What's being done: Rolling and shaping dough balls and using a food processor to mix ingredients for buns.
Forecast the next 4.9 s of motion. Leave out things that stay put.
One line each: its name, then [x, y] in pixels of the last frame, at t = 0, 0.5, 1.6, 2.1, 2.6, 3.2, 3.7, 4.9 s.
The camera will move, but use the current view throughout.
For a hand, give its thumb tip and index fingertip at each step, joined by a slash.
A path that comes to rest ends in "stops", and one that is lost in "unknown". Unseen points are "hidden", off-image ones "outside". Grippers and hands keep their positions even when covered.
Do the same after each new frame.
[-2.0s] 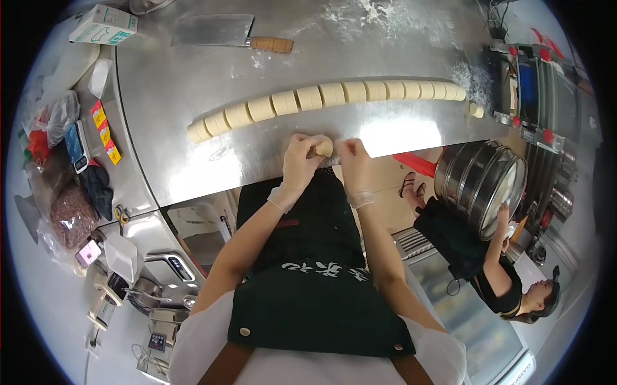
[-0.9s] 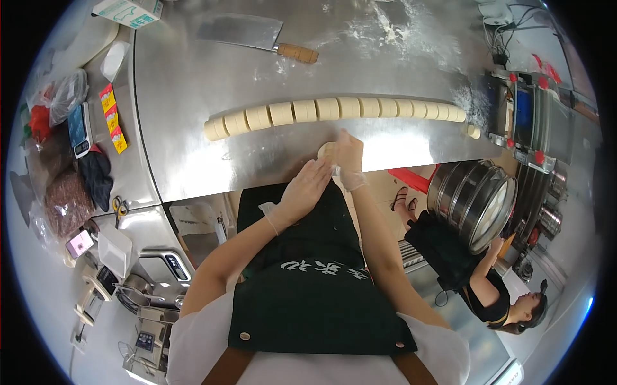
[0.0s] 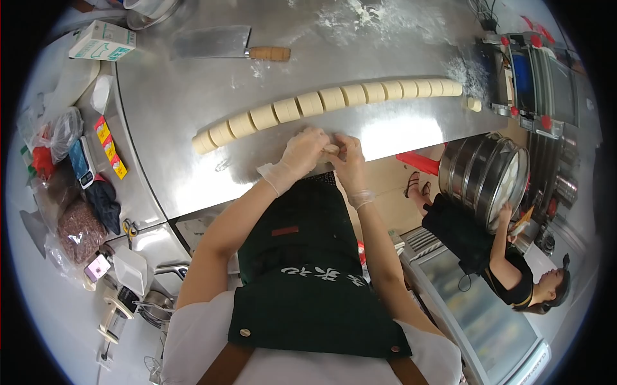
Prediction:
pale dough ball: [331, 149] [244, 192] hidden [200, 173] [194, 174] [192, 174] [195, 171] [200, 171]
left hand: [321, 151]/[328, 143] [241, 194]/[236, 182] [196, 179]/[185, 165] [213, 173]/[197, 177] [206, 177]/[192, 177] [201, 180]/[187, 177] [201, 178]/[193, 175] [209, 181]/[206, 178]
right hand: [334, 150]/[336, 143] [246, 190]/[244, 182] [189, 151]/[185, 143] [195, 155]/[199, 154] [172, 168]/[179, 159] [168, 163]/[177, 157] [173, 152]/[186, 148] [188, 157]/[194, 152]

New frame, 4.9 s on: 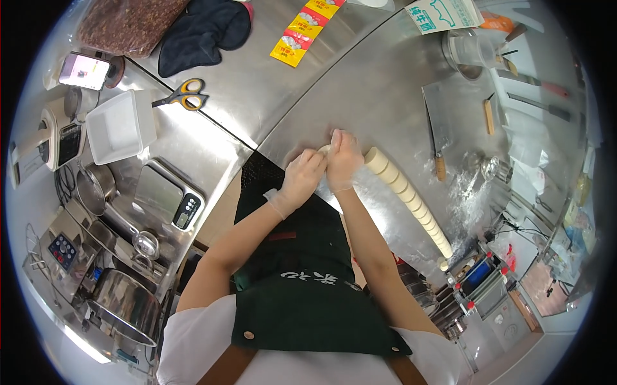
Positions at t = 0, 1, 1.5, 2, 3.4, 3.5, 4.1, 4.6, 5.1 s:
pale dough ball: [326, 152] hidden hidden [322, 154] [331, 146] [331, 145] [328, 137] [326, 141] [323, 151]
left hand: [325, 168]/[327, 164] [322, 159]/[333, 146] [313, 163]/[330, 146] [325, 177]/[326, 163] [332, 152]/[328, 144] [328, 153]/[325, 143] [323, 147]/[326, 132] [323, 146]/[328, 131] [318, 160]/[331, 140]
right hand: [333, 133]/[337, 134] [348, 142]/[347, 140] [332, 144]/[340, 137] [344, 153]/[339, 149] [340, 116]/[341, 120] [338, 118]/[342, 121] [338, 114]/[336, 128] [340, 116]/[338, 125] [341, 127]/[339, 128]

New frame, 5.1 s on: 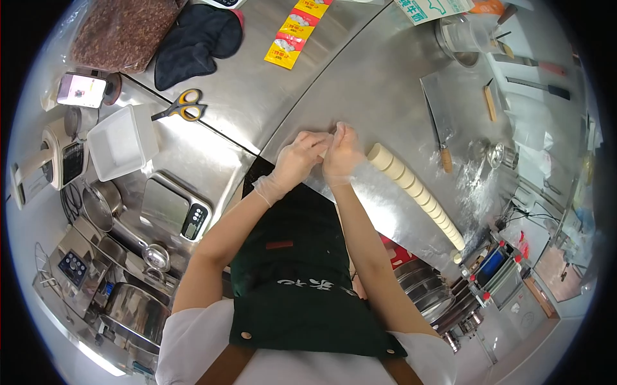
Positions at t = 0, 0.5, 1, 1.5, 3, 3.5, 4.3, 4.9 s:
pale dough ball: [325, 151] [326, 154] [321, 137] [323, 152] [320, 164] [338, 175] [381, 201] [412, 205]
left hand: [322, 161]/[333, 140] [320, 166]/[328, 144] [315, 148]/[325, 123] [314, 162]/[327, 139] [312, 174]/[327, 156] [316, 179]/[321, 161] [391, 224]/[403, 162] [420, 199]/[435, 169]
right hand: [341, 126]/[340, 127] [340, 135]/[341, 136] [335, 117]/[337, 125] [338, 131]/[336, 138] [333, 145]/[333, 147] [345, 184]/[342, 179] [419, 194]/[390, 160] [447, 193]/[408, 159]

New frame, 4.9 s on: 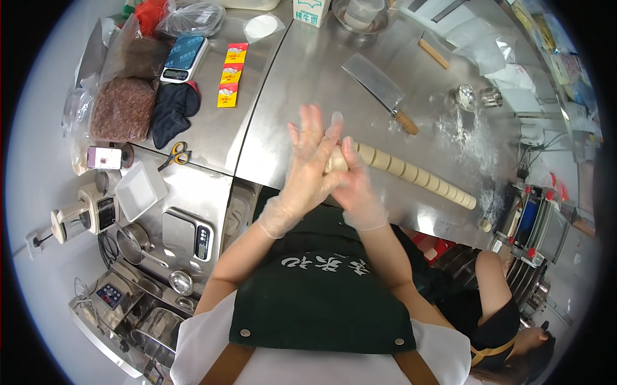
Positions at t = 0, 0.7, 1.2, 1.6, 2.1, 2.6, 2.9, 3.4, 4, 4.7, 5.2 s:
pale dough ball: [336, 162] [332, 154] [339, 152] [347, 154] [357, 156] [345, 167] [309, 183] [300, 184] [293, 185] [277, 161] [278, 162]
left hand: [344, 155]/[336, 121] [356, 156]/[351, 128] [359, 152]/[345, 114] [367, 160]/[348, 112] [371, 167]/[353, 112] [354, 163]/[339, 116] [310, 170]/[309, 136] [295, 181]/[296, 154] [287, 170]/[289, 150] [247, 167]/[266, 145] [271, 172]/[277, 144]
right hand: [361, 136]/[319, 127] [366, 136]/[330, 122] [369, 132]/[343, 115] [374, 130]/[342, 113] [375, 132]/[346, 120] [356, 138]/[323, 130] [340, 155]/[312, 137] [305, 171]/[293, 164] [313, 168]/[297, 161] [296, 163]/[310, 146] [282, 157]/[298, 137]

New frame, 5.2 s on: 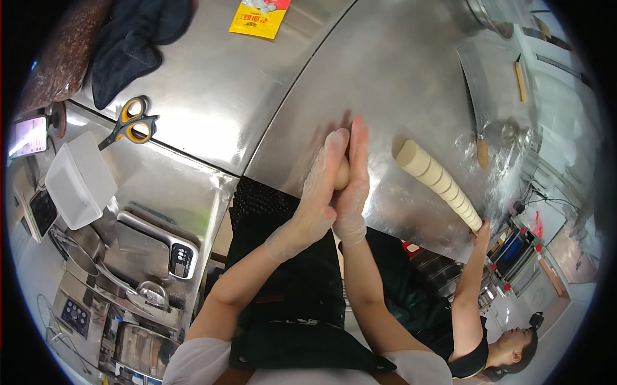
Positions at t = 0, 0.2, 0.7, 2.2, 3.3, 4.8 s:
left hand: [339, 208]/[333, 128] [350, 183]/[342, 111] [341, 191]/[330, 116] [345, 177]/[335, 100] [343, 183]/[336, 107] [352, 176]/[333, 109]
right hand: [368, 183]/[371, 127] [354, 170]/[362, 123] [370, 166]/[370, 118] [357, 188]/[362, 128] [350, 176]/[354, 123] [357, 152]/[363, 109]

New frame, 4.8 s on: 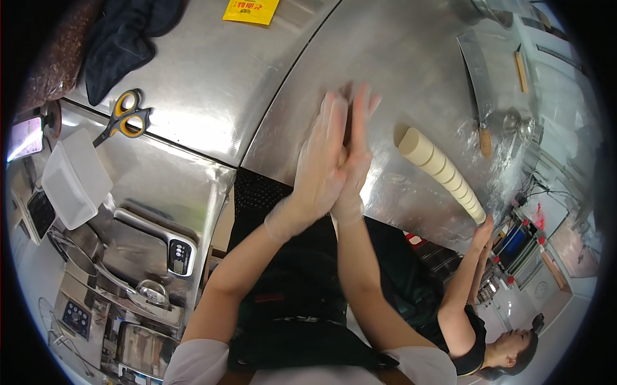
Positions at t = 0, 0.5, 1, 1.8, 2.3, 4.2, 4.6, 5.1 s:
pale dough ball: [342, 156] [340, 153] [343, 144] [343, 144] [343, 144] [380, 194] [358, 173] [346, 170]
left hand: [352, 164]/[330, 96] [348, 164]/[330, 98] [297, 129]/[294, 91] [313, 128]/[312, 101] [328, 164]/[317, 121] [314, 176]/[313, 144] [297, 172]/[294, 141] [308, 179]/[304, 150]
right hand: [357, 138]/[362, 96] [383, 140]/[379, 91] [353, 152]/[364, 128] [346, 164]/[366, 137] [339, 186]/[360, 146] [353, 202]/[381, 170] [333, 182]/[362, 153] [331, 182]/[353, 154]

